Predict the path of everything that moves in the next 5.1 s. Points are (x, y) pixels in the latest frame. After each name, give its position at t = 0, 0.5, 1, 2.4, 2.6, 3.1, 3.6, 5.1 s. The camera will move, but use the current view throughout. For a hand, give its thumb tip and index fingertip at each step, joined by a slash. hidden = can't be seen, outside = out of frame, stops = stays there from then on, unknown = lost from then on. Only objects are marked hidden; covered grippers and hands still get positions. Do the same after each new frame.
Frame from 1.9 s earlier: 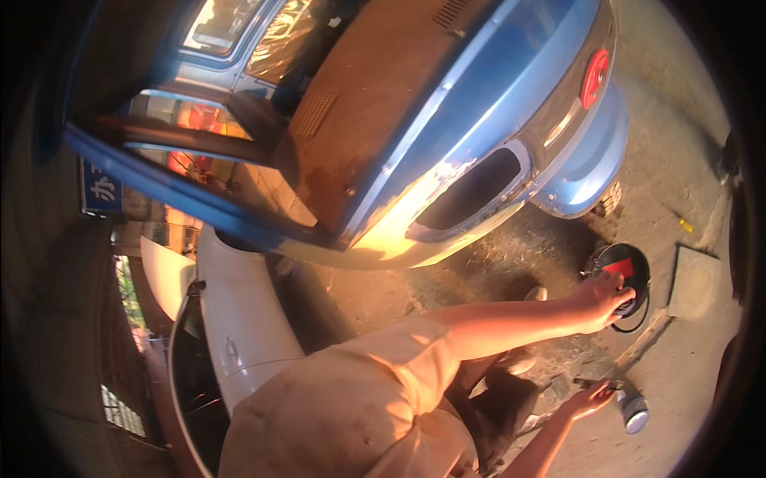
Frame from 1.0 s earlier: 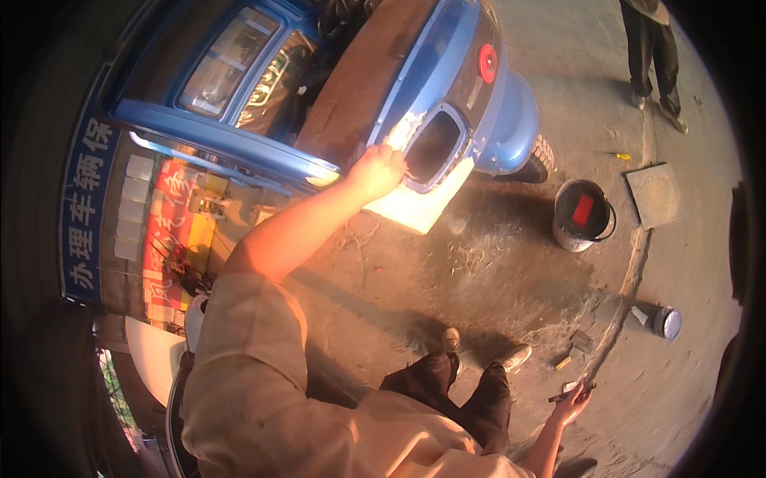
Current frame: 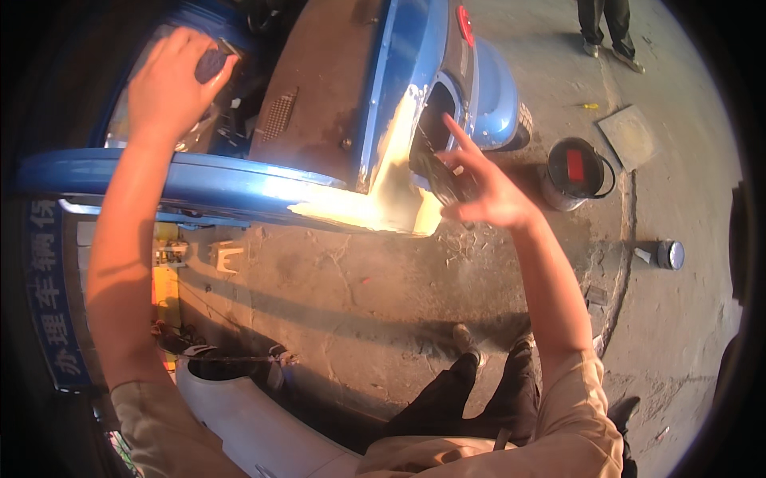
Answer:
dark sanding block with sandpaper: (443, 179) (401, 247) (403, 185) (418, 110) (386, 176) (388, 170) (412, 120) (387, 182)
purple-gray rag: (212, 65) (267, 88) (328, 120) (336, 156) (328, 161) (335, 169) (335, 172) (329, 173)
left hand: (227, 56)/(207, 49) (316, 50)/(296, 34) (316, 120)/(315, 98) (314, 158)/(321, 133) (305, 162)/(312, 138) (309, 172)/(314, 146) stops
right hand: (450, 211)/(433, 162) (418, 271)/(391, 220) (386, 206)/(425, 163) (403, 126)/(430, 93) (369, 203)/(399, 153) (373, 196)/(399, 146) (396, 140)/(422, 99) (370, 206)/(396, 158)

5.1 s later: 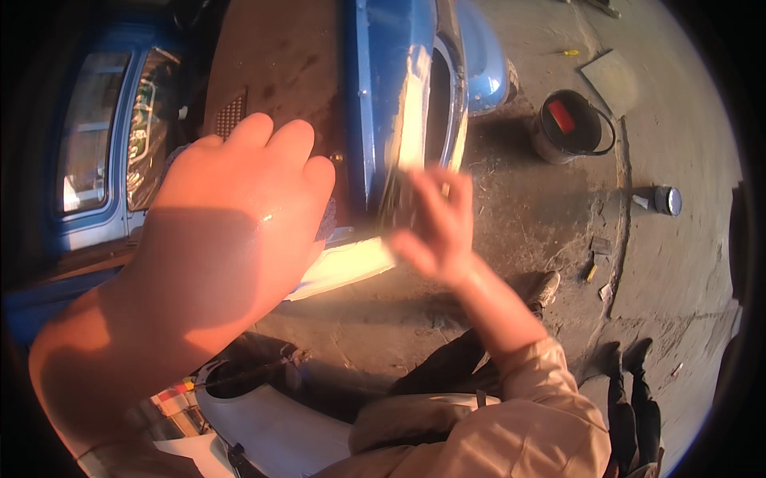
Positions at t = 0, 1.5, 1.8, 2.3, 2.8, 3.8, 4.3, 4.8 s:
dark sanding block with sandpaper: (401, 203) (436, 74) (425, 119) (426, 70) (429, 100) (515, 230) (534, 264) (545, 275)
purple-gray rag: (327, 222) hidden hidden hidden hidden (347, 179) (426, 48) (401, 180)
left hand: (292, 227)/(294, 190) (310, 214)/(302, 178) (303, 216)/(299, 182) (303, 213)/(299, 179) (303, 213)/(296, 174) (382, 263)/(382, 246) (419, 54)/(412, 33) (390, 194)/(389, 116)
right hand: (383, 237)/(409, 170) (424, 96)/(444, 53) (409, 155)/(434, 96) (414, 112)/(437, 66) (415, 138)/(437, 93) (506, 242)/(521, 214) (528, 276)/(541, 251) (541, 286)/(551, 261)

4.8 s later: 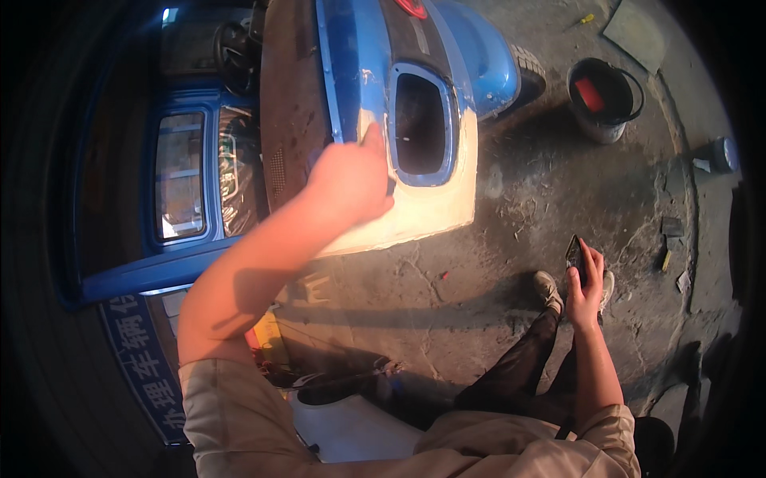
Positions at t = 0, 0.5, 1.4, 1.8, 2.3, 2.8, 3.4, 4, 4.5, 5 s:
dark sanding block with sandpaper: (574, 257) (580, 265) (597, 271) (599, 270) (609, 236) (563, 288) (592, 266) (589, 277) (606, 294) (606, 293)
purple-gray rag: (389, 185) (368, 186) (333, 189) (371, 189) (595, 266) (577, 177) (314, 265) (369, 198) (445, 186) (378, 223)
left hand: (379, 197)/(370, 141) (372, 167)/(352, 113) (395, 211)/(371, 156) (449, 214)/(428, 191) (607, 256)/(596, 256) (585, 168)/(570, 174) (330, 257)/(321, 237) (425, 216)/(423, 210) (467, 232)/(473, 214) (391, 275)/(397, 250)
right hand: (571, 269)/(580, 241) (576, 277)/(585, 250) (594, 282)/(601, 258) (599, 279)/(601, 260) (615, 236)/(594, 248) (567, 281)/(549, 274) (595, 273)/(591, 262) (591, 283)/(588, 272) (609, 291)/(606, 280) (606, 296)/(607, 283)

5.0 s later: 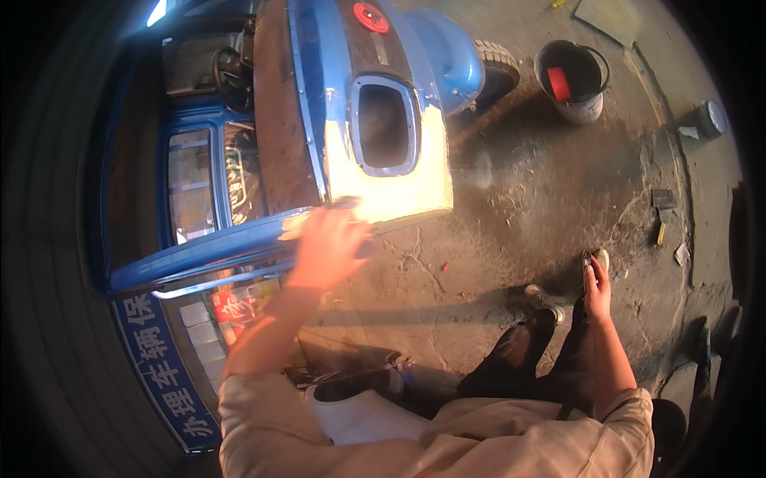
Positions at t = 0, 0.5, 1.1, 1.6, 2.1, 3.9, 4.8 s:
dark sanding block with sandpaper: (588, 265) (471, 227) (418, 213) (416, 211) (416, 214) (425, 185) (429, 170)
purple-gray rag: (348, 209) (291, 225) (288, 211) (292, 207) stops
left hand: (364, 252)/(364, 229) (300, 231)/(298, 218) (294, 246)/(295, 227) (293, 241)/(299, 219) stops
right hand: (587, 268)/(589, 256) (466, 243)/(479, 208) (400, 228)/(420, 197) (402, 222)/(418, 190) (402, 228)/(416, 194) (413, 200)/(425, 167) (415, 189)/(429, 158)

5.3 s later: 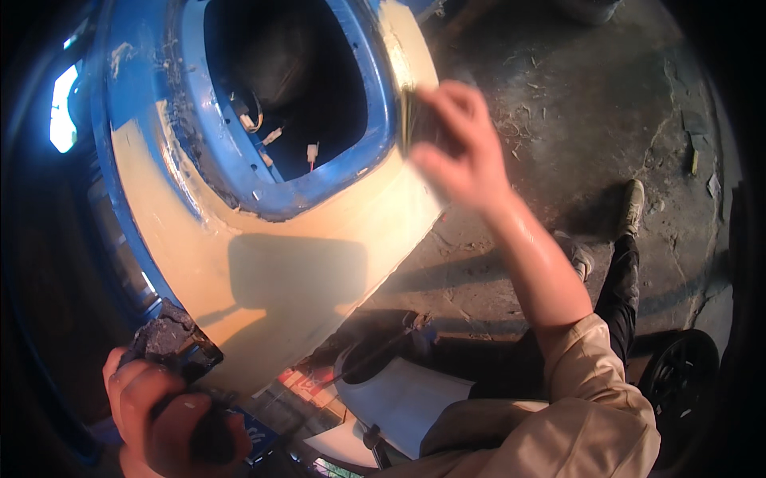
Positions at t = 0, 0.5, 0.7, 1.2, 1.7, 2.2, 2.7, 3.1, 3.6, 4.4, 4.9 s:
dark sanding block with sandpaper: (424, 123) (423, 211) (422, 170) (434, 84) (467, 232) (469, 267) (473, 275) (465, 265) (526, 234) (419, 221) (412, 193)
purple-gray rag: (169, 350) (166, 349) (166, 354) (157, 352) (136, 360) (137, 365) (134, 363) (141, 365) (148, 350) (158, 356) (154, 358)
left hand: (210, 419)/(190, 403) (208, 418)/(189, 406) (213, 417)/(190, 407) (207, 419)/(181, 408) (209, 440)/(170, 416) (211, 448)/(171, 418) (210, 448)/(169, 416) (215, 446)/(175, 418) (214, 422)/(179, 409) (216, 422)/(196, 410) (215, 426)/(197, 414)
right hand: (405, 181)/(416, 108) (400, 251)/(409, 172) (404, 206)/(412, 129) (419, 112)/(432, 69) (476, 284)/(451, 161) (476, 308)/(427, 204) (478, 312)/(432, 217) (473, 308)/(431, 204) (572, 182)/(492, 192) (402, 279)/(405, 197) (390, 243)/(404, 160)

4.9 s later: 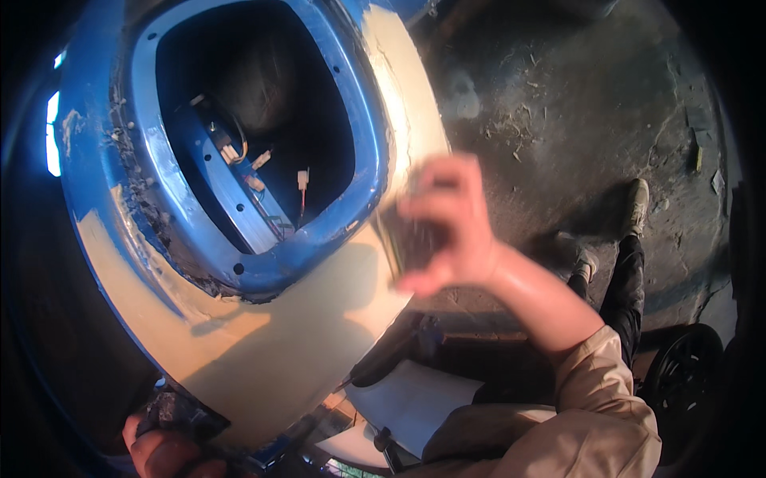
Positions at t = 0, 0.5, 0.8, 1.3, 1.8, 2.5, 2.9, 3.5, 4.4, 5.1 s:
dark sanding block with sandpaper: (412, 234) (405, 175) (417, 260) (407, 223) (407, 133) (421, 252) (426, 213) (426, 115) (397, 45) (423, 192)
left hand: (231, 468)/(214, 464) (234, 466)/(214, 461) (232, 467)/(213, 463) (234, 464)/(213, 460) (235, 468)/(210, 458) (206, 434)/(214, 451) (210, 455)/(211, 460) (214, 456)/(211, 450) (230, 469)/(211, 447) (242, 473)/(216, 449)
right hand: (390, 286)/(402, 200) (384, 257)/(391, 159) (400, 311)/(400, 225) (397, 285)/(397, 194) (379, 216)/(396, 118) (401, 308)/(403, 224) (402, 255)/(413, 172) (393, 163)/(407, 86) (363, 81)/(386, 33) (390, 232)/(413, 147)

